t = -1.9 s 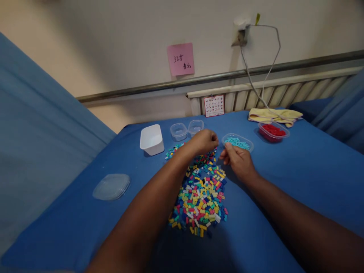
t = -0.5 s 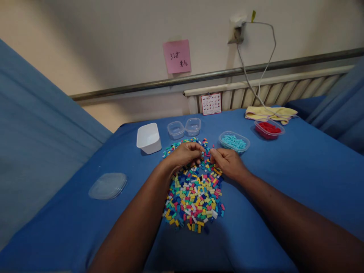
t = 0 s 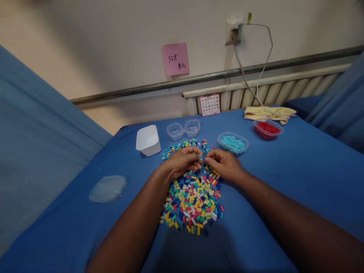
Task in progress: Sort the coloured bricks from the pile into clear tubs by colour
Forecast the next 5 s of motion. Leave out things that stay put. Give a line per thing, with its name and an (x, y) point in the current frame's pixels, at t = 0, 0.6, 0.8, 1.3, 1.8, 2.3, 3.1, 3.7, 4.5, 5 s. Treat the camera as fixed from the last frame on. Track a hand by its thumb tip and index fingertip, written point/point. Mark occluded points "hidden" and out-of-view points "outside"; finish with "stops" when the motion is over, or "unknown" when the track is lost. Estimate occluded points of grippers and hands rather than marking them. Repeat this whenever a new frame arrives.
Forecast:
light blue brick: (200, 158) (221, 132) hidden hidden hidden hidden hidden hidden hidden hidden
left hand: (202, 158)/(202, 154) (220, 135)/(223, 132) (208, 146)/(213, 145) (203, 153)/(206, 153) (201, 150)/(203, 149) (225, 133)/(225, 130) (201, 148)/(201, 148) (204, 154)/(206, 155) (222, 134)/(224, 133) (195, 149)/(197, 149)
right hand: (206, 160)/(205, 161) (206, 160)/(209, 168) (218, 149)/(217, 163) (219, 147)/(217, 162) (212, 152)/(215, 165) (208, 157)/(215, 168) (216, 148)/(215, 162) (217, 148)/(215, 161) (204, 164)/(214, 174) (202, 167)/(214, 175)

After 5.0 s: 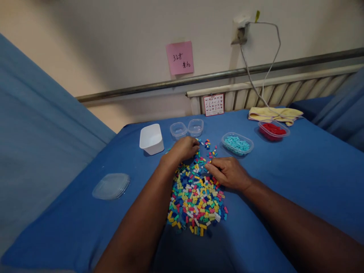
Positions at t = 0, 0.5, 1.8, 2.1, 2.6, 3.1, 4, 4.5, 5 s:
left hand: (198, 148)/(200, 149) (200, 151)/(203, 151) (209, 136)/(211, 136) (193, 149)/(197, 149) (197, 150)/(203, 148) (200, 151)/(208, 148) (199, 151)/(202, 150) (224, 132)/(227, 126) (192, 155)/(193, 157)
right hand: (206, 167)/(217, 176) (207, 166)/(218, 175) (206, 164)/(217, 173) (206, 164)/(217, 173) (206, 164)/(217, 173) (206, 164)/(216, 173) (206, 164)/(216, 172) (206, 164)/(216, 172) (210, 156)/(219, 168)

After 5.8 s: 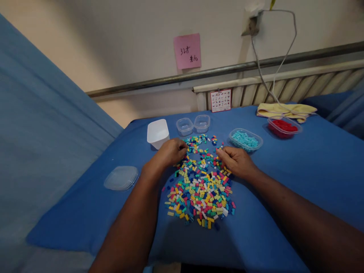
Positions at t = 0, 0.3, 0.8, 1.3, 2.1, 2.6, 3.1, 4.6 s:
left hand: (185, 150)/(187, 154) (190, 155)/(189, 159) (211, 140)/(208, 142) (231, 124)/(231, 125) (182, 152)/(188, 153) (179, 152)/(183, 151) (180, 156)/(185, 157) (242, 134)/(245, 134)

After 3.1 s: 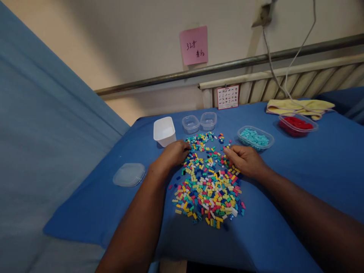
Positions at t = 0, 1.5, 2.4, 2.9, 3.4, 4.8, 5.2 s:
left hand: (186, 153)/(191, 155) (251, 132)/(255, 131) (195, 139)/(196, 141) (189, 153)/(194, 154) (187, 155)/(194, 153) (245, 123)/(248, 115) (196, 135)/(196, 138)

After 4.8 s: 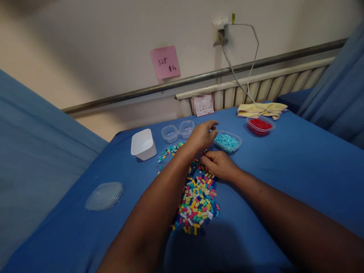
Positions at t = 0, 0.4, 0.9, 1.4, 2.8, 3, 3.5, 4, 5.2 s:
left hand: (216, 131)/(218, 124) (173, 147)/(174, 150) (175, 162)/(175, 164) (179, 160)/(180, 162) (206, 130)/(206, 132) (180, 140)/(181, 143) (178, 157)/(180, 155) (176, 154)/(179, 152) (214, 132)/(214, 134)

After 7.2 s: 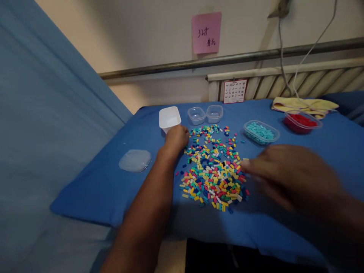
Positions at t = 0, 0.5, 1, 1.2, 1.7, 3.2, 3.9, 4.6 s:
light blue brick: hidden hidden (250, 124) (263, 121) hidden hidden hidden hidden
light blue brick: hidden hidden hidden hidden hidden hidden (224, 123) (259, 117)
left hand: (187, 135)/(188, 136) (188, 138)/(189, 138) (250, 127)/(249, 126) (263, 124)/(264, 121) (208, 122)/(209, 122) (212, 129)/(212, 130) (222, 126)/(225, 124) (259, 119)/(261, 119)
right hand: (267, 217)/(259, 210) (233, 168)/(226, 164) (232, 157)/(226, 157) (233, 154)/(230, 157) (232, 149)/(226, 152) stops

